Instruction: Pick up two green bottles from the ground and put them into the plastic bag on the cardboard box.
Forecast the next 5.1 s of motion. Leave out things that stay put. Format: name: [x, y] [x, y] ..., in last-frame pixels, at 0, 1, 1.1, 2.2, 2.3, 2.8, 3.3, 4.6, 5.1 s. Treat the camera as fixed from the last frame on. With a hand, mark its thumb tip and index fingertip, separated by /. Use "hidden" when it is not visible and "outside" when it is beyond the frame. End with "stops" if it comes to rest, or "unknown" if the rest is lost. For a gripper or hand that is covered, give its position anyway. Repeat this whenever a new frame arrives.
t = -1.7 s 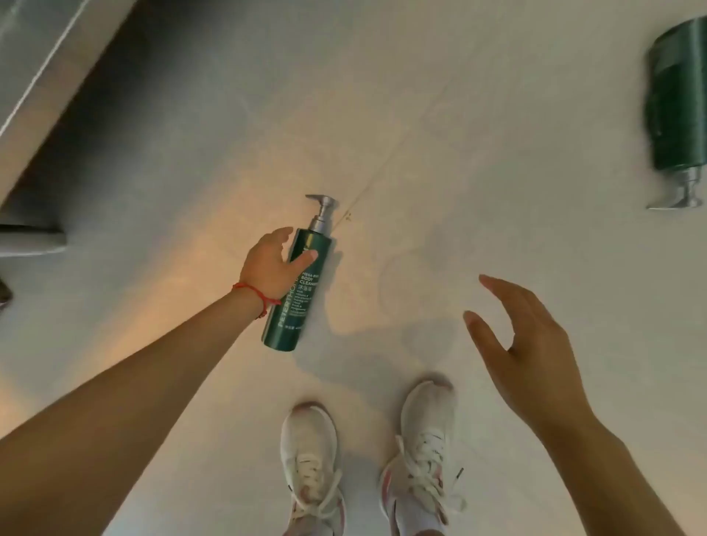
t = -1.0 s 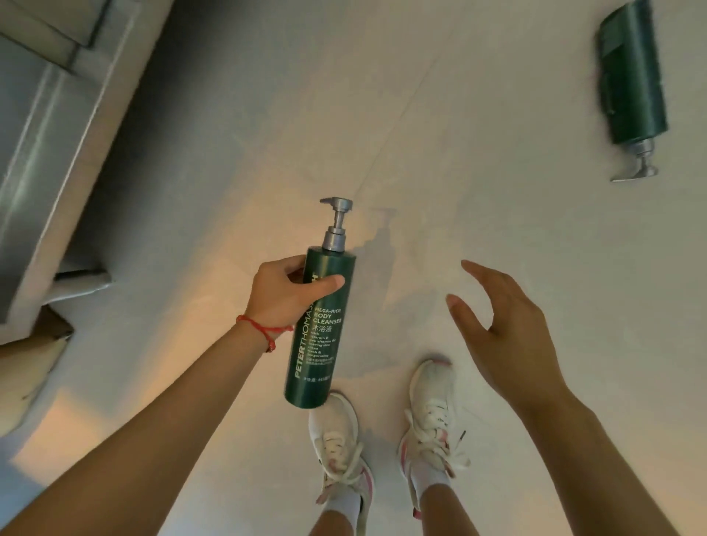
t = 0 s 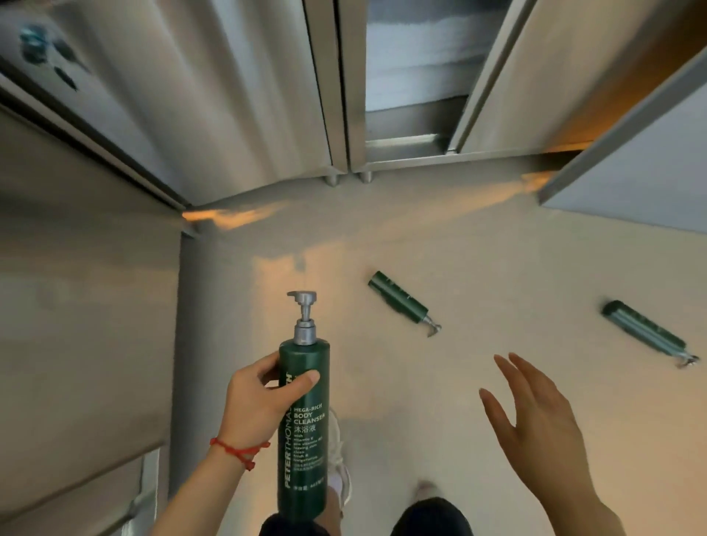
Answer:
green body cleanser pump bottle: [304, 420] [376, 261] [372, 265] [406, 252] [423, 245] [575, 230] outside hidden hidden
green hand wash pump bottle: [401, 300] [401, 300] [401, 300] [479, 289] [507, 289] outside outside hidden hidden
left hand: [313, 375]/[306, 356] [405, 245]/[409, 238] [398, 252]/[403, 244] [439, 232]/[446, 226] [461, 221]/[471, 213] outside unknown
right hand: [483, 398]/[497, 365] [439, 301]/[427, 312] [430, 304]/[419, 311] [494, 273]/[507, 267] [531, 266]/[542, 261] outside unknown

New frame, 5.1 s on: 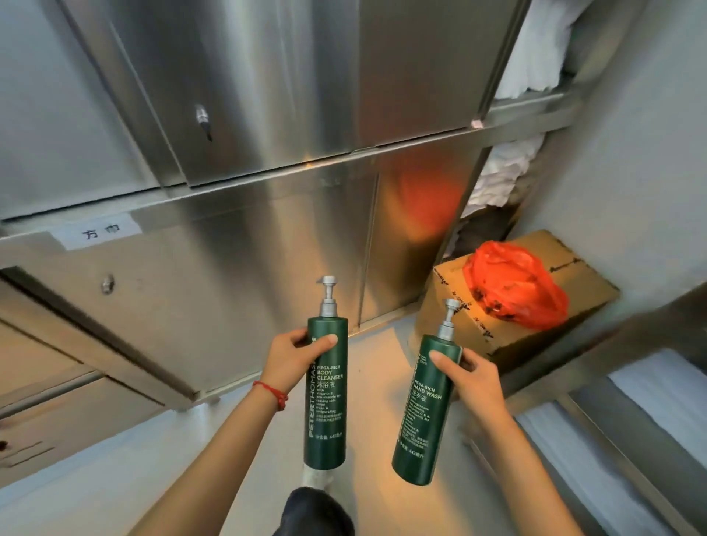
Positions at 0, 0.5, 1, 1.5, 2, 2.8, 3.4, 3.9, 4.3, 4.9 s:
green body cleanser pump bottle: [326, 385] [399, 286] [474, 250] [527, 235] [537, 251] [536, 258] stops
green hand wash pump bottle: [428, 402] [471, 326] [535, 281] [560, 259] [564, 270] [555, 275] [550, 273] stops
left hand: [334, 339]/[329, 334] [420, 250]/[420, 242] [499, 221]/[501, 210] [542, 223]/[549, 205] [547, 246]/[551, 232] [543, 253]/[549, 239] [537, 244]/[536, 232] [521, 238]/[524, 227] [485, 246]/[489, 227] [471, 287]/[483, 269]
right hand: [430, 355]/[434, 353] [488, 286]/[494, 287] [551, 247]/[562, 245] [570, 231]/[595, 235] [558, 250]/[581, 252] [546, 256]/[572, 256] [560, 259]/[579, 263] [559, 259]/[580, 262] [532, 262]/[552, 256] [518, 331]/[546, 331]

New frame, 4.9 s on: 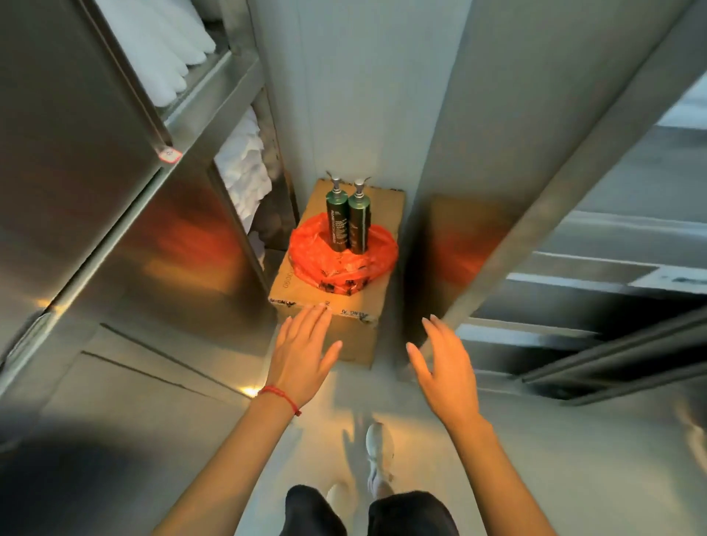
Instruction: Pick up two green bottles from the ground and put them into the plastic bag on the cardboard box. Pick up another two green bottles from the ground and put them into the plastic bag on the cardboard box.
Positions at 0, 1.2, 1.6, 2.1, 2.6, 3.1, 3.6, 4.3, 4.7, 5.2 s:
left hand: [336, 340]/[328, 308] outside outside unknown
right hand: [408, 345]/[422, 318] outside outside unknown

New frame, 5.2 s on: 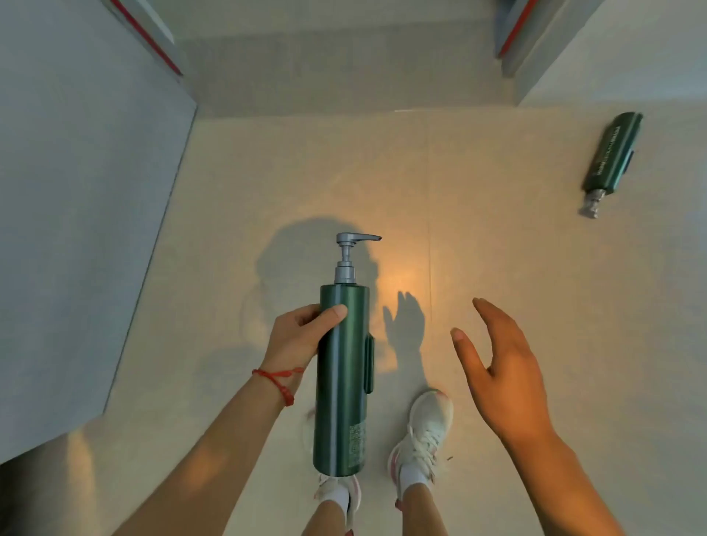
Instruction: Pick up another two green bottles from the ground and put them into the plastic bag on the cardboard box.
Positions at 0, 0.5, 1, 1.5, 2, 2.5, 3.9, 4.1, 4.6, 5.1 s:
green pump bottle: [342, 370] [520, 281] [583, 136] [571, 125] [650, 156] [596, 249] [689, 198] outside hidden hidden
green pump bottle: [612, 156] [612, 156] [612, 156] [612, 156] [612, 156] [607, 157] outside outside hidden hidden
left hand: [346, 309]/[348, 312] [528, 198]/[534, 207] [597, 62]/[600, 70] [564, 57]/[567, 59] [607, 115]/[625, 113] [569, 221]/[575, 225] [627, 151]/[667, 152] outside unknown
right hand: [458, 333]/[472, 296] outside outside outside outside/[699, 43] [622, 176]/[600, 163] outside outside unknown

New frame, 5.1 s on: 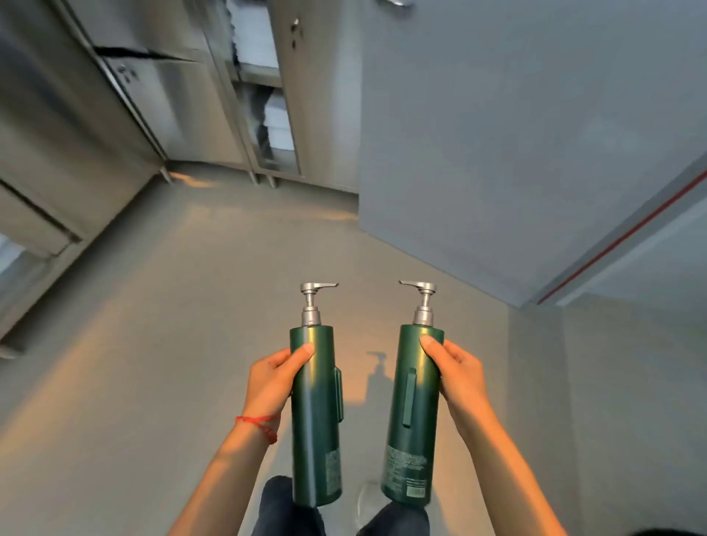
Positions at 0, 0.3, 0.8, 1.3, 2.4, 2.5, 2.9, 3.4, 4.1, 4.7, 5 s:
green pump bottle: [315, 406] [177, 450] outside outside outside outside outside outside outside outside outside
green pump bottle: [414, 404] [284, 401] outside outside outside outside outside outside outside outside outside
left hand: [314, 345]/[314, 368] [163, 386]/[170, 405] outside outside outside outside outside outside outside outside outside
right hand: [418, 340]/[416, 351] [271, 335]/[272, 341] outside outside outside outside outside outside outside outside outside

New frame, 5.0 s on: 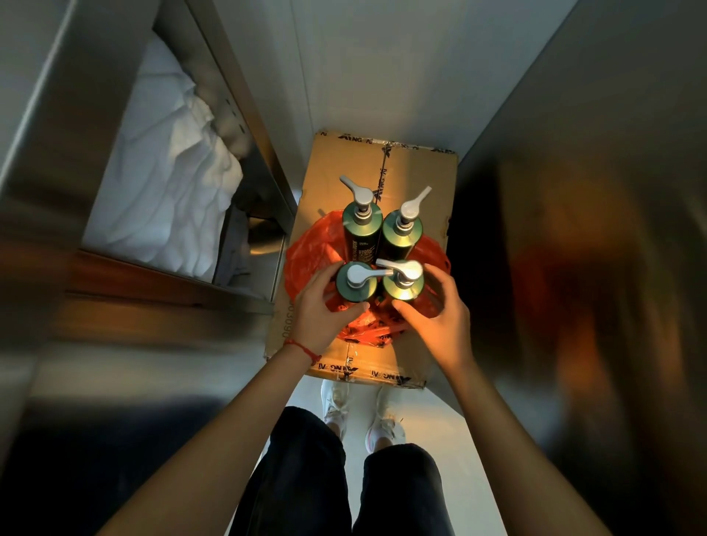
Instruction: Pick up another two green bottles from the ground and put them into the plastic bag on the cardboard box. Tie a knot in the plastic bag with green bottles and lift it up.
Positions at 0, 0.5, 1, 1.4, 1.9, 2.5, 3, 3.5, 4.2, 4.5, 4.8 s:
green pump bottle: [402, 286] [402, 272] stops
red plastic bag: [369, 312] [369, 312] [369, 312] [369, 311] [372, 309] [373, 307] [375, 303] [390, 284] stops
left hand: [365, 304]/[347, 263] [307, 289]/[298, 272] [281, 274]/[289, 272] [288, 282]/[294, 286] [303, 265]/[302, 266] [315, 271]/[309, 272] [304, 253]/[299, 244] [312, 164]/[311, 142] [407, 199]/[436, 153] [406, 198]/[440, 147] [399, 187]/[396, 144]
right hand: [393, 304]/[419, 264] [458, 299]/[466, 285] [460, 297]/[458, 296] [451, 286]/[443, 283] [454, 274]/[455, 271] [453, 260]/[455, 257] [467, 253]/[468, 248] [521, 190]/[527, 182] [409, 208]/[412, 195] [421, 181]/[418, 166] [433, 193]/[444, 158]

